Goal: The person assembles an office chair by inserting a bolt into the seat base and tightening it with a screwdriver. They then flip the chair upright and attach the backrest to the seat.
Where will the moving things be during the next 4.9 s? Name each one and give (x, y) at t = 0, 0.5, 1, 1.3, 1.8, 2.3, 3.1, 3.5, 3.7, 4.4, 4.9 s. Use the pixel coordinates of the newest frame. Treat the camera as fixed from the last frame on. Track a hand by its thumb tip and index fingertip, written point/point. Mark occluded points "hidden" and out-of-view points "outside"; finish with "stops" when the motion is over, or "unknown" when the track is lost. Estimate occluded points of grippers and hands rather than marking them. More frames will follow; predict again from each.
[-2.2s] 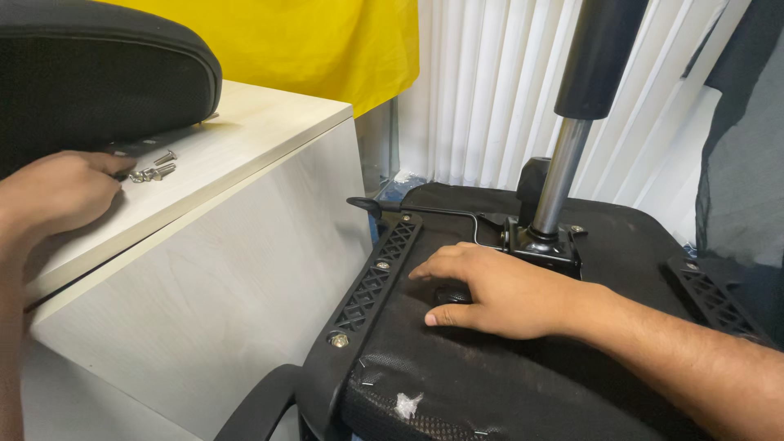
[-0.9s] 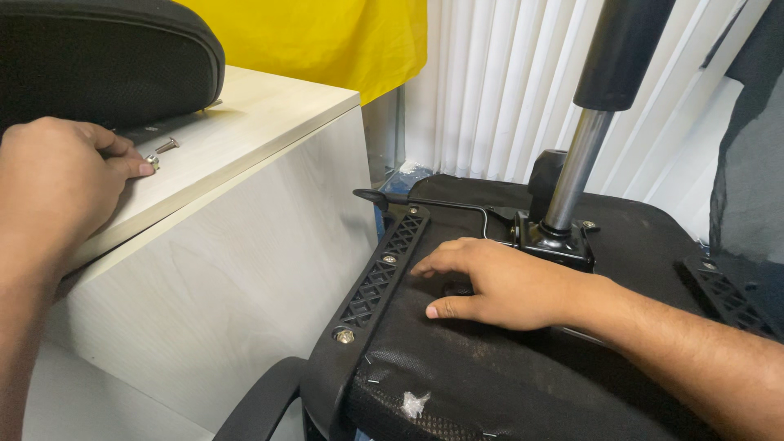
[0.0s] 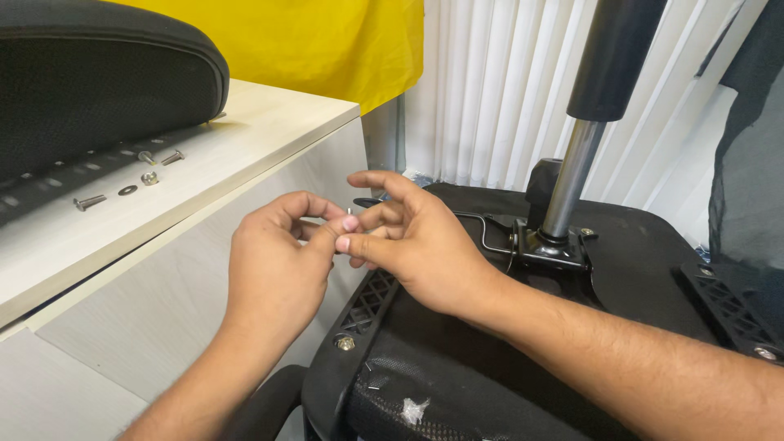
silver bolt: (349, 214) (350, 231) (345, 230) (353, 222) (370, 213) (425, 210) (450, 227) (459, 228) (449, 231) (491, 239) (508, 233)
small metal washer: (127, 190) (127, 190) hidden hidden hidden (382, 229) (447, 209) (464, 222) (460, 233) (493, 235) (508, 229)
left hand: (345, 222)/(343, 228) (313, 216)/(310, 222) (159, 188)/(133, 195) (174, 210)/(125, 215) (159, 224)/(136, 218) (364, 220)/(378, 233) (438, 221)/(433, 203) (455, 233)/(439, 190) (452, 242)/(443, 193) (491, 249)/(488, 242) (512, 241)/(511, 232)
right hand: (345, 241)/(344, 189) (349, 239)/(341, 229) (344, 236)/(333, 227) (351, 230)/(340, 221) (370, 222)/(358, 215) (449, 209)/(428, 206) (466, 241)/(461, 238) (473, 238)/(469, 227) (466, 250)/(455, 237) (492, 229)/(504, 251) (513, 224)/(519, 245)

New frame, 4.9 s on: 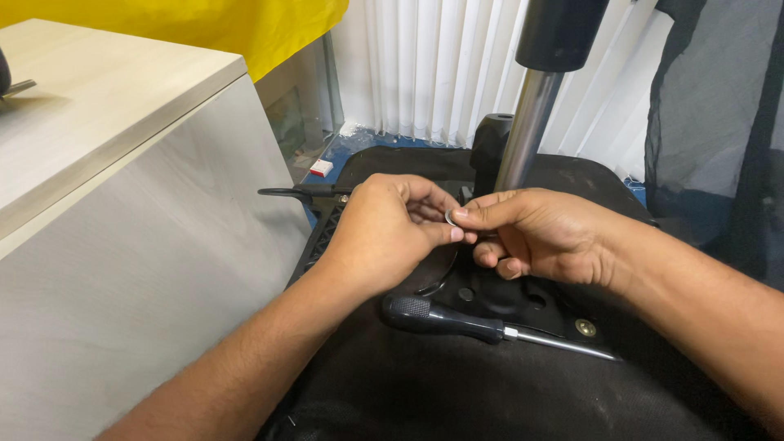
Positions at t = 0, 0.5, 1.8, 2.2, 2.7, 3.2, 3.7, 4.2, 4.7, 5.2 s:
silver bolt: (452, 218) (452, 208) (436, 158) (436, 179) (438, 181) (437, 185) (433, 176) stops
small metal washer: (450, 218) (452, 208) (436, 153) (437, 165) (438, 177) (438, 186) stops
black-handled screwdriver: (490, 330) (490, 330) (490, 330) (490, 330) (495, 325) (551, 305) (537, 207) (457, 162) (417, 84) (436, 58)
left hand: (457, 229)/(455, 217) (451, 206)/(450, 208) (432, 156)/(435, 142) (433, 177)/(434, 167) (432, 185)/(433, 173) (426, 186)/(435, 177) (426, 146)/(430, 137) (437, 96)/(452, 124) (434, 40)/(430, 46) (409, 145)/(411, 151)
right hand: (457, 207)/(465, 232) (459, 204)/(465, 223) (506, 267)/(517, 274) (530, 375)/(539, 334) (531, 354)/(507, 322) (604, 302)/(550, 280) (589, 225)/(536, 207) (495, 193)/(474, 169) (460, 58)/(468, 38) outside

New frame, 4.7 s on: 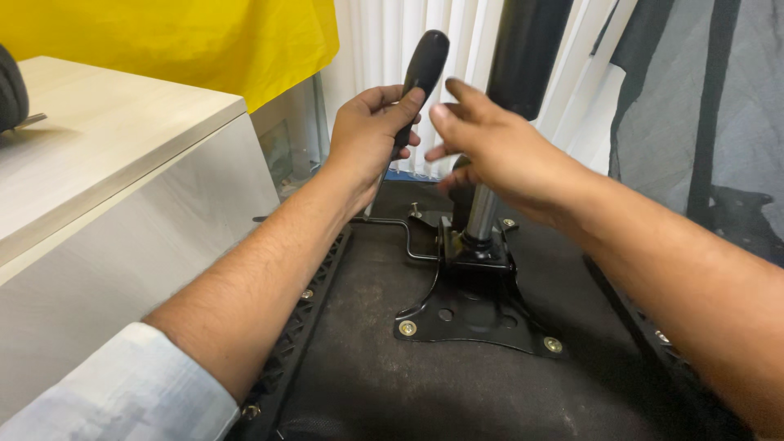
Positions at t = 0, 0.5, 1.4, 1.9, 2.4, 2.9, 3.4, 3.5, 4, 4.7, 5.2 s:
black-handled screwdriver: (404, 129) (422, 106) (431, 129) (430, 134) (429, 133) (424, 135) (423, 133) (421, 133) (416, 136) (424, 136) (425, 140)
left hand: (418, 94)/(415, 97) (398, 178)/(400, 184) (419, 209)/(425, 208) (422, 206)/(421, 211) (421, 215)/(429, 209) (424, 212)/(417, 214) (414, 220)/(415, 218) (415, 218)/(421, 213) (419, 219)/(420, 214) (415, 210)/(419, 200) (415, 210)/(421, 197)
right hand: (440, 111)/(447, 93) (407, 54)/(437, 30) (419, 77)/(444, 63) (420, 84)/(445, 68) (432, 86)/(431, 51) (416, 96)/(418, 86) (443, 91)/(438, 95) (430, 90)/(428, 93) (413, 98)/(415, 92) (411, 99)/(430, 96) (427, 106)/(434, 101)

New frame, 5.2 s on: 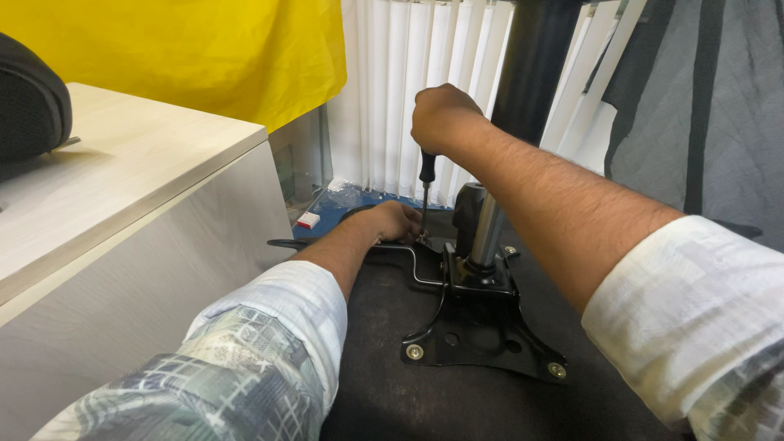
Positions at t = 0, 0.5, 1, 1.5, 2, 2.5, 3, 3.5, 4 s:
left hand: (416, 232)/(421, 219) (408, 241)/(416, 231) (407, 234)/(421, 237) (408, 229)/(418, 226) (413, 235)/(420, 226) (416, 233)/(412, 232) (410, 235)/(418, 236) stops
right hand: (430, 134)/(436, 129) (431, 134)/(427, 118) (414, 150)/(421, 127) (412, 141)/(433, 134) (419, 146)/(442, 140) (423, 140)/(423, 135) (424, 140)/(424, 132) (435, 145)/(437, 147) (430, 143)/(435, 147)

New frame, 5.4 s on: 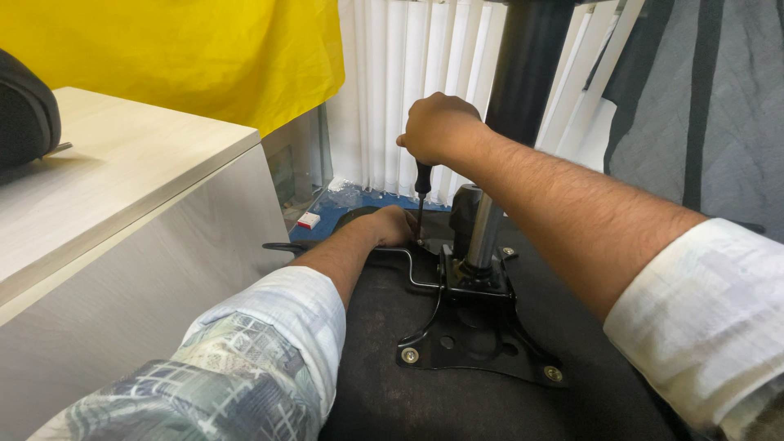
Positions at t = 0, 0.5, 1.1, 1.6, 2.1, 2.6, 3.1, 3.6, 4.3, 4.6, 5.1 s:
right hand: (409, 141)/(433, 140) (435, 143)/(435, 142) (433, 149)/(434, 154) (443, 139)/(445, 144) (440, 141)/(442, 146) (433, 139)/(437, 144) (403, 131)/(429, 141) (408, 142)/(436, 145) (445, 129)/(447, 135) (439, 135)/(441, 140) (437, 138)/(442, 139)

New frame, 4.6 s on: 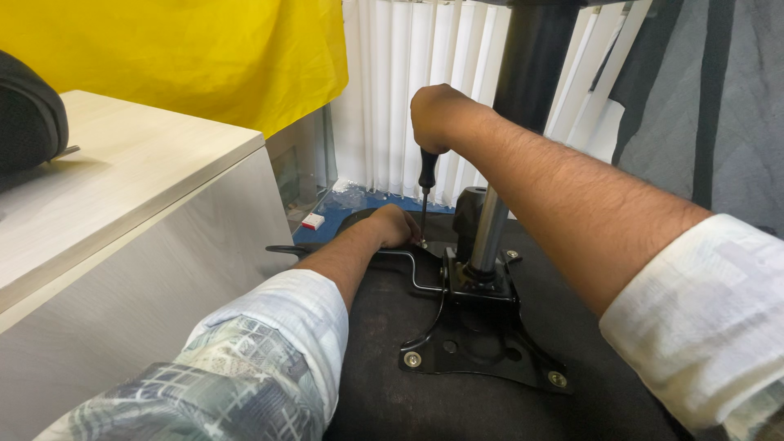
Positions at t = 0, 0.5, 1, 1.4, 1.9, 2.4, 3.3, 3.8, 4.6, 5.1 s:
left hand: (408, 234)/(419, 240) (408, 235)/(419, 241) (410, 240)/(417, 242) (406, 235)/(416, 241) (411, 239)/(415, 242) (418, 233)/(425, 223) (433, 210)/(432, 206) (428, 214)/(430, 213) (426, 220)/(428, 221) (431, 225)/(432, 225)
right hand: (443, 137)/(445, 142) (441, 140)/(446, 141) (438, 142)/(444, 144) (436, 150)/(438, 147) (427, 149)/(432, 145) (420, 138)/(431, 150) (412, 146)/(436, 134) (429, 142)/(434, 141) (412, 158)/(421, 151) (403, 152)/(430, 153)

